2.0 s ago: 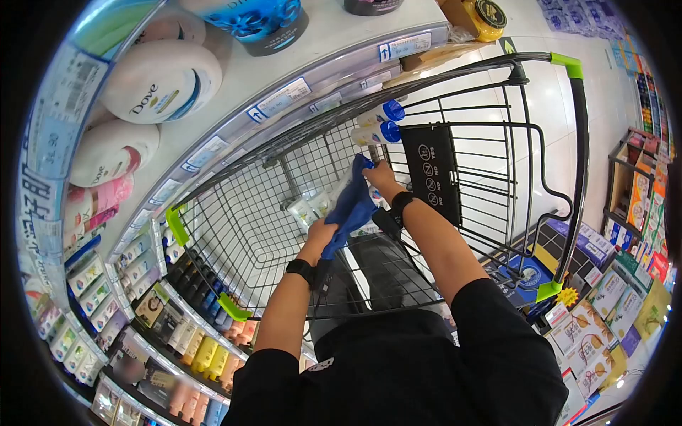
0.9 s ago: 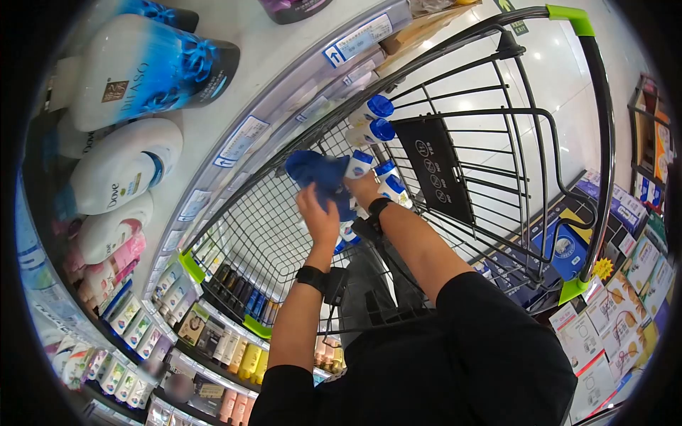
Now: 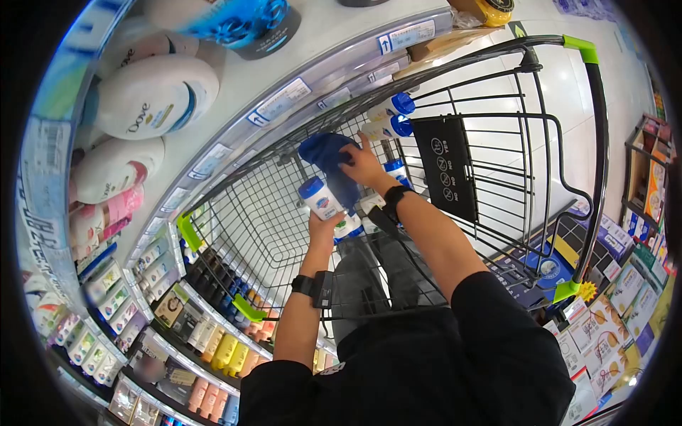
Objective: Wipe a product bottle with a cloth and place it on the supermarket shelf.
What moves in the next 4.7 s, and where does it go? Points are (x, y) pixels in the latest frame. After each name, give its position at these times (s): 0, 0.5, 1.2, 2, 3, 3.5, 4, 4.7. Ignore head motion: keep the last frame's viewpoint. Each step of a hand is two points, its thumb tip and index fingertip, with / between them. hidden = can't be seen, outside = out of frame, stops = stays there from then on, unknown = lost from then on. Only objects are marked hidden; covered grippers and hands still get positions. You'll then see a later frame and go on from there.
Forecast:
blue cloth: (330, 160) (358, 179) outside outside outside outside outside outside
white bottle with blue cap: (322, 201) (320, 247) outside outside outside outside outside outside
left hand: (344, 214)/(331, 201) (335, 265)/(315, 246) outside outside outside outside outside outside
right hand: (342, 161)/(346, 154) (342, 162)/(353, 153) outside outside outside outside outside outside

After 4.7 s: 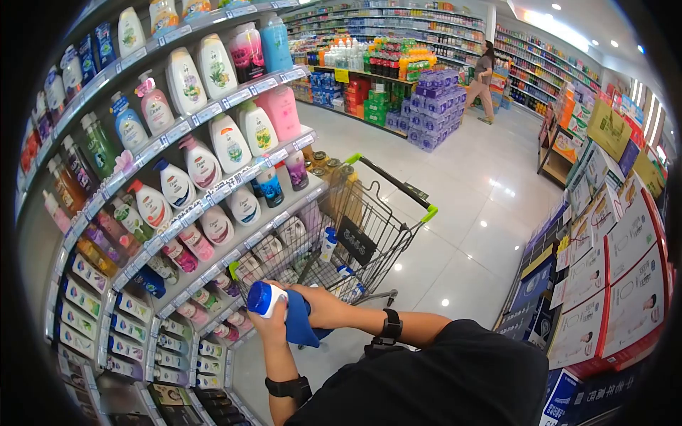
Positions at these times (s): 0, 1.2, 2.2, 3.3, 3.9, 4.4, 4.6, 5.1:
blue cloth: (300, 322) (303, 320) (299, 276) (300, 312) (310, 336) (339, 341) (334, 335) (306, 311)
white bottle with blue cap: (272, 302) (264, 301) (276, 283) (290, 298) (279, 314) (305, 320) (295, 311) (262, 298)
left hand: (282, 299)/(271, 286) (243, 291)/(239, 288) (279, 294)/(273, 283) (293, 302)/(285, 287) (279, 318)/(268, 298) (304, 328)/(310, 305) (296, 310)/(297, 295) (261, 293)/(259, 291)
right hand: (295, 321)/(289, 296) (294, 318)/(285, 297) (301, 276)/(291, 271) (288, 316)/(283, 273) (307, 336)/(291, 324) (328, 340)/(308, 338) (322, 330)/(305, 324) (308, 305)/(304, 298)

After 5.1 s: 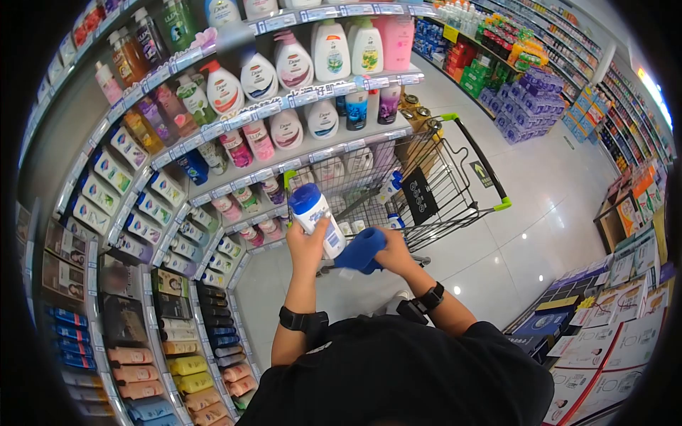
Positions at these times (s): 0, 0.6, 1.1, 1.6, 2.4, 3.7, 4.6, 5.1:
blue cloth: (361, 251) (377, 210) (404, 190) (388, 184) (379, 181) (396, 225) (411, 135) (381, 257)
white bottle with blue cap: (318, 220) (361, 233) (384, 202) (380, 196) (371, 192) (374, 188) stops
white bottle with blue cap: hidden hidden hidden hidden (383, 211) (387, 217) (387, 126) (372, 257)
left hand: (326, 217)/(322, 214) (376, 228)/(370, 210) (391, 200)/(387, 193) (378, 188)/(380, 179) (371, 192)/(368, 183) (384, 227)/(382, 222) (380, 152)/(376, 135) (366, 269)/(354, 253)
right hand: (367, 246)/(365, 237) (370, 214)/(371, 189) (402, 188)/(396, 174) (391, 185)/(388, 175) (382, 183)/(381, 173) (395, 218)/(395, 215) (409, 135)/(397, 121) (381, 249)/(364, 228)

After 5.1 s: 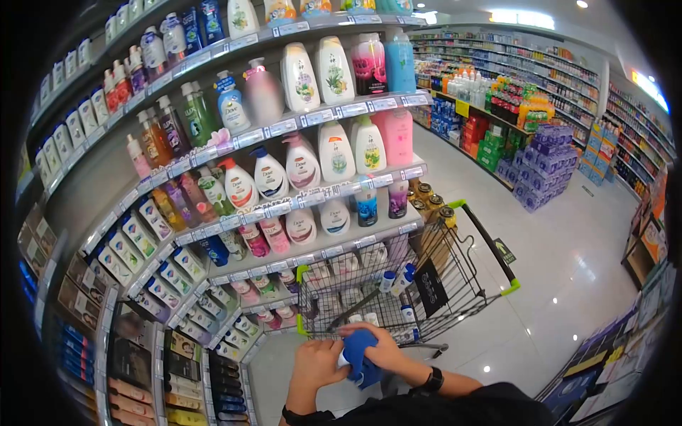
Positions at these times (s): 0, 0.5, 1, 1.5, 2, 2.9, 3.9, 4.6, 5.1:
blue cloth: (361, 356) outside outside (469, 421) outside outside outside (438, 425) (454, 414)
white bottle with blue cap: (343, 358) outside outside outside outside outside outside (453, 419) (476, 406)
left hand: (348, 365)/(337, 351) outside/(338, 420) outside/(428, 421) outside outside (430, 418)/(427, 392) (430, 419)/(441, 411) (431, 409)/(427, 394) outside/(443, 414)
right hand: (361, 349)/(347, 330) outside/(341, 405) (449, 419)/(433, 415) outside/(420, 421) outside outside/(483, 379) (453, 410)/(468, 384) (438, 422)/(428, 402) (466, 400)/(452, 382)

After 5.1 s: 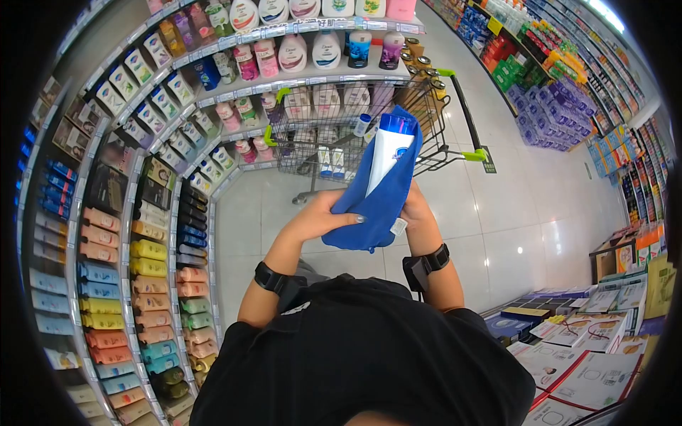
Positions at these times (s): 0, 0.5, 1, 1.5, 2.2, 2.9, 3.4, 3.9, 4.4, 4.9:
blue cloth: (373, 204) (356, 214) (361, 221) (362, 229) (346, 221) (349, 216) (359, 222) (365, 213) (352, 227) (353, 241)
white bottle with blue cap: (388, 160) (373, 157) (348, 167) (343, 183) (327, 172) (349, 172) (353, 170) (353, 175) (381, 191) (353, 213)
left hand: (360, 218)/(363, 205) (338, 198)/(339, 194) (345, 179)/(331, 160) (349, 190)/(354, 168) (335, 172)/(331, 168) (330, 178)/(351, 181) (338, 185)/(361, 187) (353, 201)/(361, 187) (347, 194)/(360, 186) (348, 192)/(362, 190)
right hand: (387, 184)/(378, 163) (369, 175)/(361, 166) (363, 185)/(353, 180) (354, 198)/(343, 194) (338, 207)/(338, 180) (349, 203)/(348, 188) (361, 190)/(371, 202) (399, 183)/(395, 166) (367, 210)/(367, 176) (342, 209)/(347, 182)

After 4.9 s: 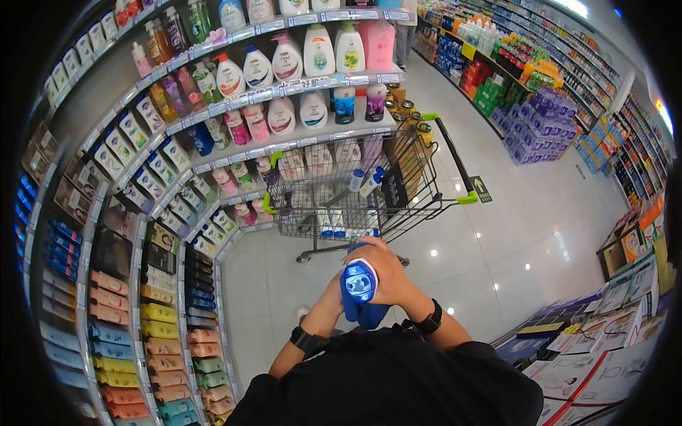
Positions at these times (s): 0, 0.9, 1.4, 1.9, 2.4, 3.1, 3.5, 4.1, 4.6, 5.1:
blue cloth: (362, 307) (283, 233) (299, 212) (352, 183) (350, 190) (333, 226) (340, 232) (338, 220) (333, 171) (342, 244)
white bottle with blue cap: (359, 282) (296, 226) (312, 206) (361, 182) (356, 191) (367, 198) stops
white bottle with yellow print: (338, 223) (338, 223) (338, 223) (338, 223) (338, 223) (338, 223) (338, 223) (337, 206) (348, 154) (377, 204)
left hand: (352, 263)/(365, 258) (290, 196)/(301, 192) (315, 193)/(321, 192) (349, 168)/(356, 171) (346, 184)/(351, 182) (331, 219)/(334, 225) (338, 222)/(332, 227) (336, 212)/(339, 216) (322, 159)/(338, 163) (320, 240)/(331, 240)
right hand: (349, 287)/(351, 264) (280, 210)/(280, 190) (307, 189)/(307, 171) (359, 169)/(360, 160) (350, 179)/(354, 173) (354, 210)/(358, 214) (339, 222)/(345, 224) (335, 205)/(334, 212) (346, 154)/(342, 157) (366, 212)/(370, 203)

